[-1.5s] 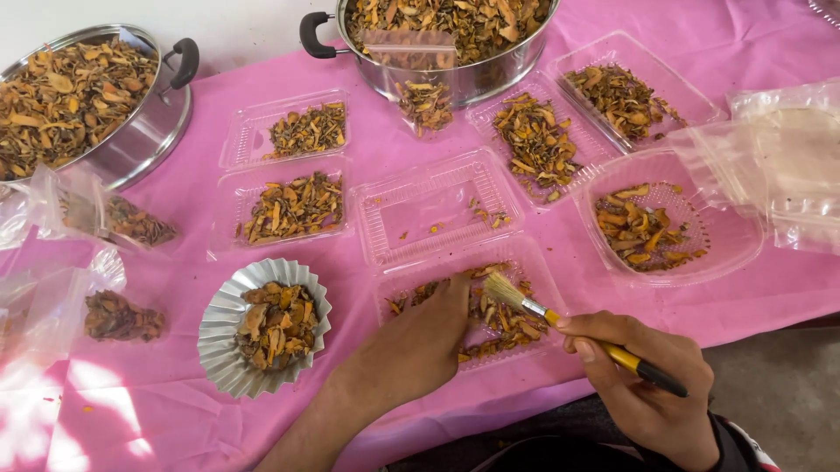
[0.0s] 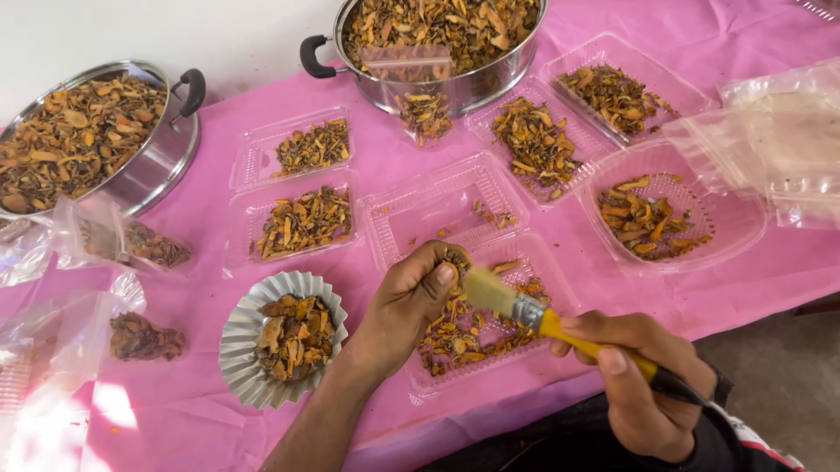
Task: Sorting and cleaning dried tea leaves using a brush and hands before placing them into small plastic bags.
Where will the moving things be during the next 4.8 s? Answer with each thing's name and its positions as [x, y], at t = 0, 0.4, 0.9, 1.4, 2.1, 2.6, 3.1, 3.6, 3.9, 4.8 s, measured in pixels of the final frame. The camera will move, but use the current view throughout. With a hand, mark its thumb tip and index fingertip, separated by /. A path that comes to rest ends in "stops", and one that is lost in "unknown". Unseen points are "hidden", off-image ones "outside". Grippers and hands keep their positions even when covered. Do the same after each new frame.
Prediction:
yellow-handled paintbrush: [577, 336] [575, 343] [546, 335] [585, 298] [617, 300] [595, 322] [618, 274] [605, 343] [610, 369] [537, 309]
pinch of dried tea leaves: [454, 260] [460, 267] [451, 262] [471, 283] [483, 288] [481, 285] [480, 282] [513, 236] [674, 182] hidden
left hand: [452, 269]/[467, 273] [455, 274]/[477, 278] [449, 272]/[471, 266] [483, 296]/[481, 279] [494, 305]/[500, 270] [469, 307]/[480, 279] [491, 301]/[483, 275] [530, 238]/[525, 245] [696, 183]/[660, 203] [428, 290]/[454, 263]
right hand: [609, 349]/[578, 324] [609, 369]/[579, 333] [582, 368]/[550, 329] [607, 310]/[570, 294] [636, 312]/[599, 299] [589, 368]/[566, 304] [632, 293]/[612, 264] [610, 369]/[596, 336] [624, 396]/[592, 358] [521, 325]/[515, 318]

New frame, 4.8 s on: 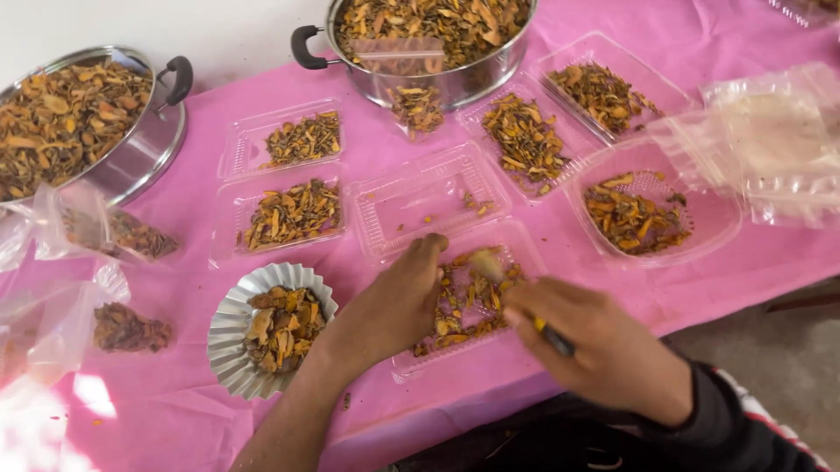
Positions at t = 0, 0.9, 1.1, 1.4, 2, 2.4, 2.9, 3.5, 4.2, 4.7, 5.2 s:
yellow-handled paintbrush: [525, 308] [497, 284] [488, 318] [539, 270] [553, 297] [557, 297] [558, 297] [561, 295] [562, 290] [564, 286] [552, 316]
left hand: [418, 288]/[444, 261] [414, 301]/[445, 260] [421, 302]/[447, 257] [423, 302]/[439, 287] [439, 315]/[434, 286] [441, 326]/[427, 301] [417, 321]/[425, 312] [440, 313]/[431, 312] [420, 318]/[437, 305] [446, 308]/[439, 304] [439, 272]/[449, 275]
right hand: [510, 324]/[503, 317] [466, 299]/[521, 308] [446, 334]/[496, 336] [538, 248]/[523, 273] [569, 278]/[541, 291] [570, 278]/[540, 290] [570, 279]/[541, 290] [574, 274]/[543, 288] [576, 274]/[547, 284] [581, 271]/[553, 279] [602, 342]/[565, 304]

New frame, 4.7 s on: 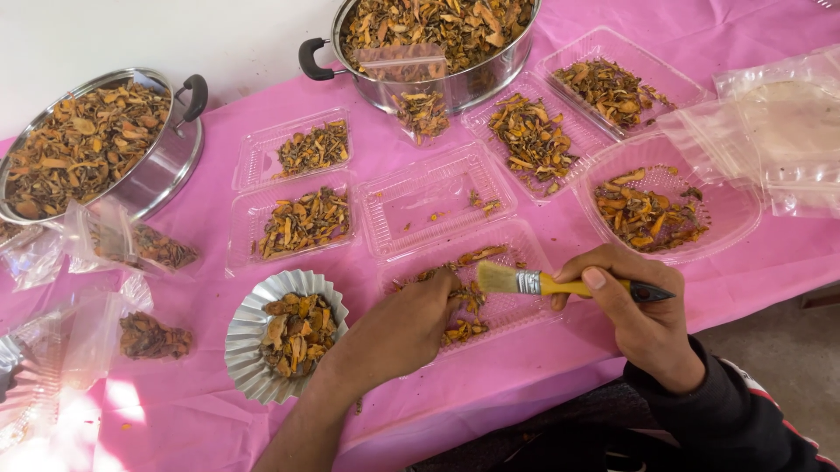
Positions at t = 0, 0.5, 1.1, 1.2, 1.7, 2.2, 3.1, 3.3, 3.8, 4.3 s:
yellow-handled paintbrush: [571, 285] [558, 316] [570, 288] [550, 297] [552, 326] [542, 312] [563, 284] [581, 257] [599, 301] [610, 315]
pinch of dried tea leaves: hidden [447, 264] [447, 256] [443, 257] [443, 255] [445, 261] [457, 263] [459, 264] [462, 248] [654, 180]
left hand: [455, 309]/[449, 306] [445, 274]/[456, 277] [447, 266]/[444, 284] [445, 266]/[441, 285] [445, 265]/[450, 276] [448, 273]/[462, 279] [459, 295]/[463, 267] [463, 279]/[461, 273] [470, 252]/[466, 249] [656, 169]/[629, 201]
right hand: [587, 269]/[560, 278] [608, 341]/[572, 303] [626, 301]/[588, 280] [599, 311]/[563, 291] [594, 324]/[553, 318] [586, 326]/[547, 305] [596, 287]/[562, 270] [598, 246]/[582, 256] [626, 310]/[595, 291] [640, 312]/[597, 305]

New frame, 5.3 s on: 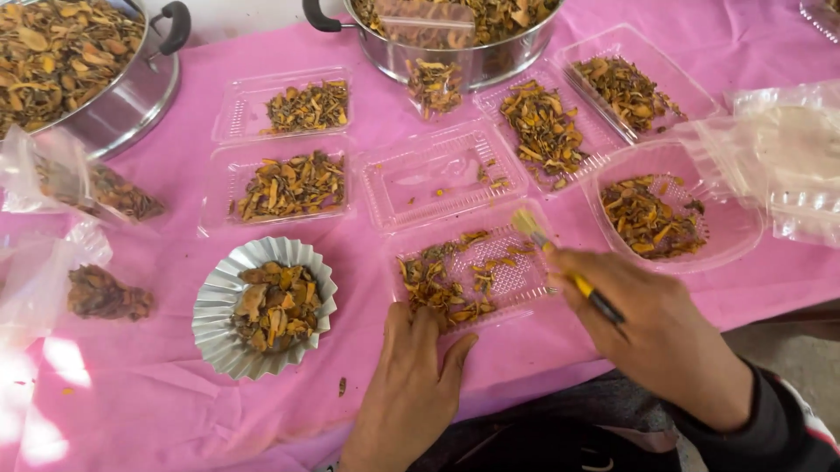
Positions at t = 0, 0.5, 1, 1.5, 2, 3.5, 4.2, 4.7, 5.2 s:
yellow-handled paintbrush: [567, 266] [568, 254] [544, 248] [538, 288] [560, 302] [594, 312] [561, 354] [577, 335] [592, 319]
left hand: [473, 344]/[447, 327] [465, 344]/[439, 339] [467, 356]/[440, 360] [443, 333]/[439, 331] [391, 338]/[423, 316] [440, 273]/[440, 292] [448, 273]/[448, 300] [439, 281]/[456, 270] [454, 284]/[467, 292]
right hand: [562, 293]/[549, 259] [546, 266]/[546, 269] [521, 250]/[514, 259] [533, 297]/[514, 290] [560, 309]/[537, 300] [644, 325]/[599, 299] [601, 390]/[575, 349] [615, 352]/[586, 328] [640, 333]/[589, 309]

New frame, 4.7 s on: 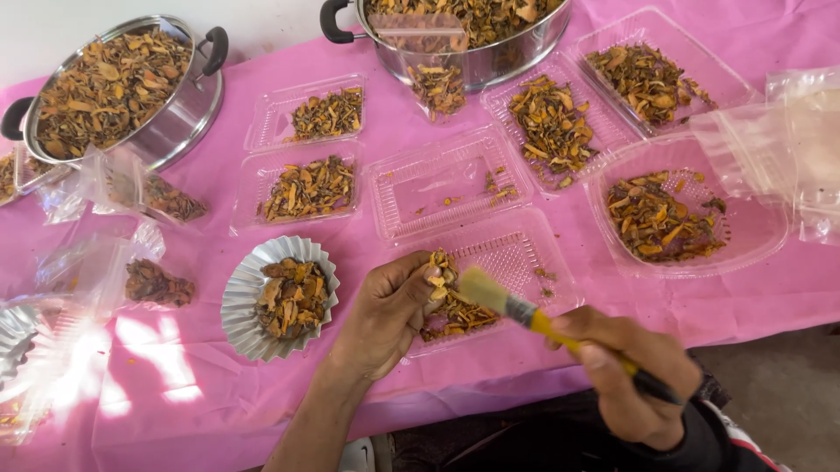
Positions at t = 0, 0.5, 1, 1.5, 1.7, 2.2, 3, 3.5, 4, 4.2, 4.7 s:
yellow-handled paintbrush: [558, 332] [563, 316] [584, 286] [547, 304] [553, 304] [578, 292] [564, 302] [589, 281] [547, 333] [540, 335] [561, 338]
pinch of dried tea leaves: [440, 273] [441, 270] [454, 274] [450, 274] [448, 274] [443, 274] [436, 277] [436, 279] [516, 195] [655, 176] hidden
left hand: [431, 276]/[451, 265] [444, 279]/[460, 287] [457, 291]/[456, 281] [448, 292]/[454, 268] [451, 295]/[453, 283] [444, 284]/[446, 288] [431, 279]/[447, 263] [434, 276]/[456, 282] [542, 190]/[507, 225] [669, 174]/[637, 215] [583, 212]/[623, 183]
right hand: [593, 350]/[568, 325] [606, 331]/[564, 305] [622, 288]/[587, 269] [550, 312]/[535, 285] [566, 320]/[553, 283] [609, 292]/[584, 280] [596, 311]/[561, 293] [643, 299]/[602, 271] [565, 342]/[536, 324] [556, 348]/[527, 325] [560, 344]/[534, 322]

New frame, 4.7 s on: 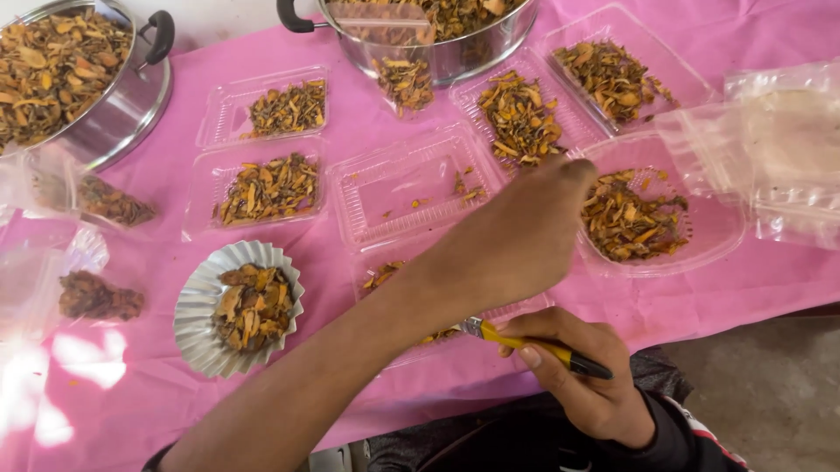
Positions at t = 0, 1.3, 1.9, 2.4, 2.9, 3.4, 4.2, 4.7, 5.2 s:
yellow-handled paintbrush: [532, 345] [432, 341] [435, 337] [508, 300] [526, 303] [540, 291] [507, 296] [512, 299] [515, 294]
left hand: [552, 216]/[591, 185] [370, 319]/[373, 288] [369, 318]/[380, 293] [375, 340]/[378, 343] [359, 336]/[384, 335] [412, 295]/[394, 319] [425, 316]/[400, 315] [352, 355]/[387, 336] [381, 312]/[387, 317]
right hand: [531, 351]/[504, 328] [440, 374]/[411, 340] [413, 348]/[428, 355] [519, 289]/[500, 289] [540, 291]/[519, 289] [572, 290]/[543, 278] [520, 303]/[504, 286] stops

